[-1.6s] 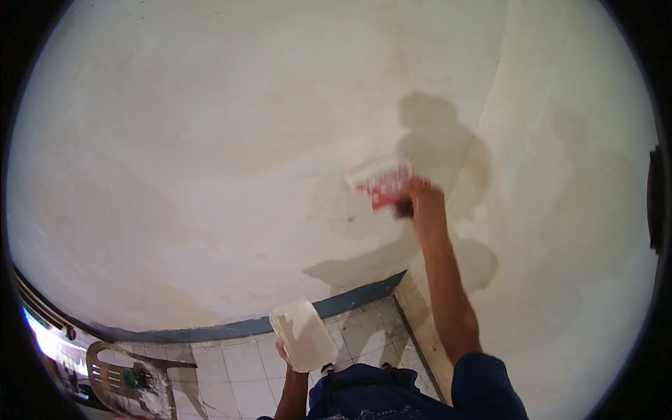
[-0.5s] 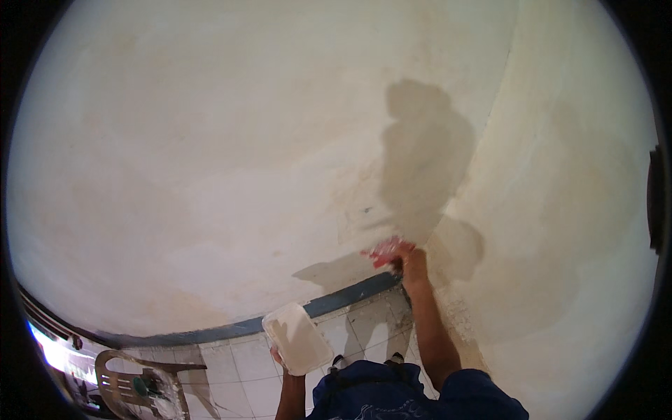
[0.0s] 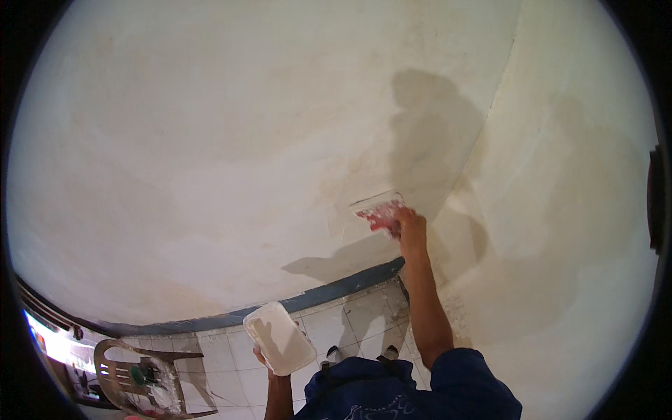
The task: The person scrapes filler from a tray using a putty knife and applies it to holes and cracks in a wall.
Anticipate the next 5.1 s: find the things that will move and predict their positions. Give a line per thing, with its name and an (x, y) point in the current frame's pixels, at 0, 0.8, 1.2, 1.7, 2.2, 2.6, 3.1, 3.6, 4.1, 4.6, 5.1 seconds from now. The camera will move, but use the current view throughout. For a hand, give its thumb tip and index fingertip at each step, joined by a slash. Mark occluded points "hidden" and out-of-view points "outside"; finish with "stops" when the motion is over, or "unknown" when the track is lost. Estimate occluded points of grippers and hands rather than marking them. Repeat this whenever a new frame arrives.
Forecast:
red putty knife: (381, 212) (372, 240) (343, 236) (360, 235) (405, 223) (428, 240) (444, 233) (447, 217) (452, 212) (446, 216) (455, 218)
white plastic filler tray: (279, 338) (318, 337) (289, 326) (275, 321) (324, 329) (363, 328) (396, 322) (402, 317) (417, 316) (411, 318) (417, 318)
left hand: (254, 345)/(273, 319) (296, 345)/(310, 321) (265, 330)/(284, 310) (252, 324)/(270, 304) (304, 337)/(318, 314) (344, 339)/(356, 314) (379, 333)/(387, 307) (388, 327)/(393, 304) (404, 327)/(408, 301) (398, 331)/(403, 304) (405, 330)/(409, 303)
right hand: (395, 212)/(393, 219) (374, 233)/(373, 237) (347, 230)/(344, 233) (371, 239)/(369, 238) (411, 212)/(404, 219) (435, 236)/(430, 239) (447, 229)/(445, 232) (451, 211)/(448, 215) (457, 210)/(455, 213) (448, 213)/(446, 217) (461, 213)/(460, 217)

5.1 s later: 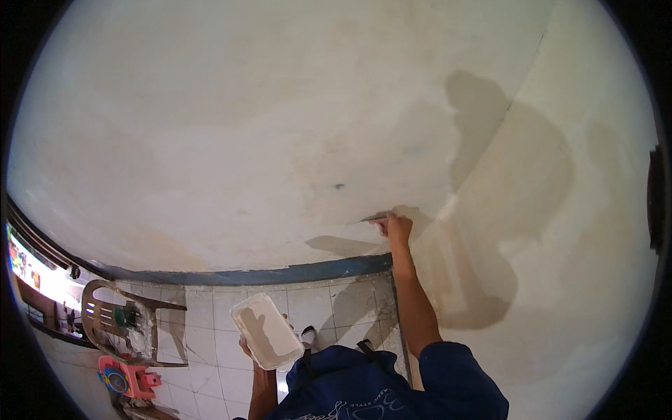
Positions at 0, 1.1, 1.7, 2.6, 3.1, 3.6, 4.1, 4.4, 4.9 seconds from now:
red putty knife: (380, 220) (387, 221) (362, 215) (377, 230) (365, 231) (355, 231) (352, 208) (417, 231) (392, 218)
white plastic filler tray: (267, 331) (281, 311) (255, 317) (271, 320) (246, 312) (233, 302) (246, 304) (267, 303) (308, 301)
left hand: (240, 337)/(267, 310) (254, 318)/(279, 293) (228, 322)/(254, 299) (246, 322)/(272, 298) (221, 316)/(247, 292) (208, 303)/(235, 282) (217, 304)/(248, 282) (237, 303)/(268, 280) (283, 306)/(309, 281)
right hand: (391, 215)/(388, 220) (393, 218)/(391, 221) (367, 212)/(365, 218) (386, 227)/(385, 233) (375, 230)/(371, 236) (362, 233)/(359, 242) (360, 222)/(363, 227) (417, 235)/(416, 236) (399, 230)/(401, 226)

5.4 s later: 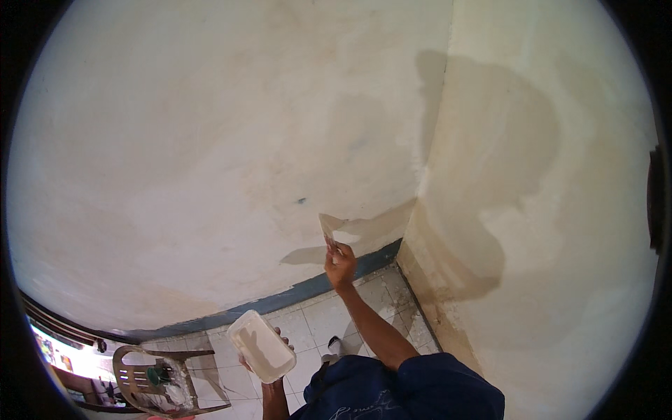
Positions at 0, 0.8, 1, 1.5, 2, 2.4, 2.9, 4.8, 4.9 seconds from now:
red putty knife: (329, 234) (391, 184) (326, 199) (286, 221) (328, 198) (368, 204) (246, 219) (248, 246) (268, 247)
white plastic filler tray: (261, 345) (274, 340) (245, 324) (206, 318) (208, 322) (206, 322) (175, 312) (183, 311) (188, 311)
left hand: (239, 353)/(260, 325) (248, 349)/(272, 318) (221, 332)/(244, 304) (183, 321)/(207, 298) (185, 326)/(208, 300) (182, 327)/(204, 301) (155, 316)/(174, 294) (165, 314)/(184, 293) (168, 313)/(188, 293)
right hand: (337, 245)/(338, 240) (376, 200)/(380, 194) (320, 217)/(325, 211) (292, 226)/(295, 217) (322, 210)/(324, 202) (356, 213)/(358, 210) (231, 226)/(234, 221) (246, 259)/(247, 250) (266, 261)/(268, 253)

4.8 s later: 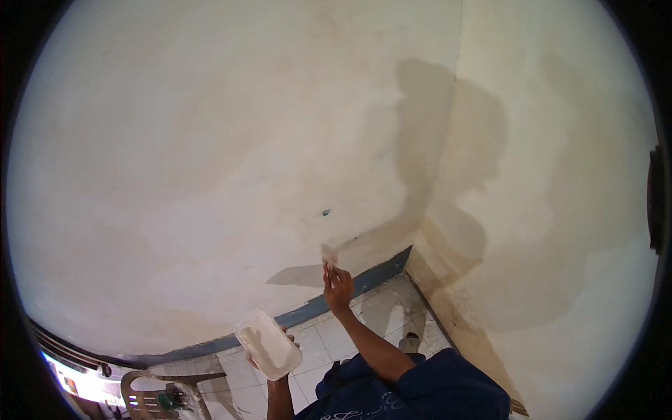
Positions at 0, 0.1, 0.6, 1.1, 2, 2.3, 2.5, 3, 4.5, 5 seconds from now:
red putty knife: (329, 260) (350, 259) (346, 277) (321, 329) (345, 299) (356, 280) (369, 279) (351, 296) (265, 365) (251, 373)
white plastic filler tray: (268, 344) (273, 343) (291, 343) (317, 340) (345, 304) (348, 295) (356, 292) (365, 294) (281, 363) (265, 371)
left hand: (245, 353)/(264, 324) (249, 351)/(269, 323) (265, 352)/(287, 324) (291, 345)/(306, 324) (324, 312)/(337, 292) (325, 306)/(339, 288) (335, 305)/(348, 284) (350, 307)/(365, 290) (261, 366)/(269, 349) (247, 374)/(252, 358)
right hand: (327, 274)/(328, 265) (350, 273)/(351, 265) (346, 285)/(347, 278) (325, 322)/(330, 312) (348, 289)/(350, 282) (362, 273)/(362, 269) (376, 278)/(374, 271) (353, 306)/(358, 300) (268, 364)/(263, 348) (250, 373)/(244, 358)

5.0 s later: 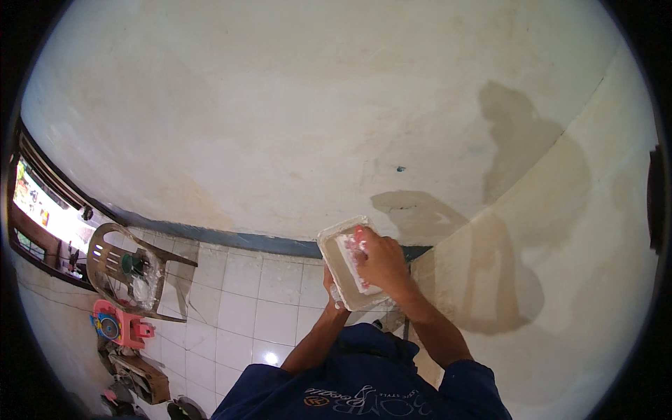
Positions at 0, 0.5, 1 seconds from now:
red putty knife: (355, 256) (367, 244) (343, 234)
white plastic filler tray: (354, 264) (356, 257) (360, 244)
left hand: (326, 259)/(344, 241) (328, 253)/(348, 236) (325, 243)/(346, 226)
right hand: (354, 255)/(360, 232) (374, 240)/(377, 226) (341, 247)/(346, 234)

